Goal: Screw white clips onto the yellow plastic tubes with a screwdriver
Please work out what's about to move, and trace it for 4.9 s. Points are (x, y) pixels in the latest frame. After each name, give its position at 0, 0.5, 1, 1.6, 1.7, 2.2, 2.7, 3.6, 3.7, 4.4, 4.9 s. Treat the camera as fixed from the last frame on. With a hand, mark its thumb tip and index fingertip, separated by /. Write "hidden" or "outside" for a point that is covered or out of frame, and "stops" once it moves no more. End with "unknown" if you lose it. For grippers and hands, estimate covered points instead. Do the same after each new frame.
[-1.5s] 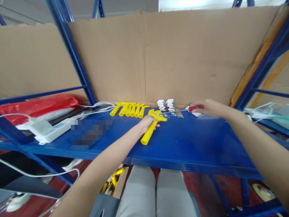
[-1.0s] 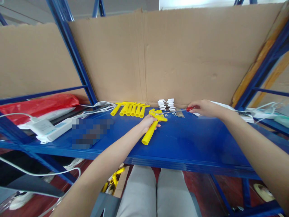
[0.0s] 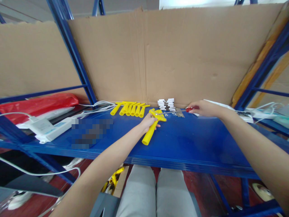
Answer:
yellow T-shaped plastic tube handle: (152, 128) (152, 129) (152, 129) (149, 126) (147, 125) (144, 125) (143, 125) (144, 115) stops
red-handled screwdriver: (181, 110) (180, 111) (180, 111) (181, 108) (179, 108) (175, 113) (174, 115) (175, 107) stops
left hand: (158, 118)/(156, 114) (158, 120)/(157, 115) (157, 119)/(157, 115) (157, 116)/(154, 110) (154, 114)/(153, 109) (151, 116)/(152, 111) (148, 116)/(150, 112) (149, 106)/(148, 101) (150, 105)/(148, 101) stops
right hand: (189, 111)/(186, 112) (190, 111)/(188, 112) (189, 112)/(186, 113) (187, 108)/(186, 110) (185, 110)/(185, 109) (183, 115)/(182, 116) (181, 117)/(182, 118) (183, 111)/(183, 112) (184, 111)/(183, 113) (181, 114)/(183, 111) (182, 114)/(182, 110)

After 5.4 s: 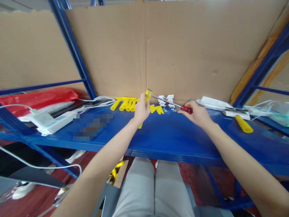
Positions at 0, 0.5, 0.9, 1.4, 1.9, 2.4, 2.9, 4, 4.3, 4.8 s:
red-handled screwdriver: (174, 104) (174, 105) (174, 104) (175, 104) (175, 104) (174, 105) (175, 104) (175, 104) (175, 104) (172, 117)
right hand: (181, 110)/(182, 107) (180, 111)/(182, 108) (181, 110)/(182, 107) (181, 110)/(181, 107) (181, 109)/(182, 107) (180, 110)/(181, 109) (182, 109)/(182, 108) (181, 110)/(182, 109) (181, 109)/(182, 108) (179, 119)/(179, 120)

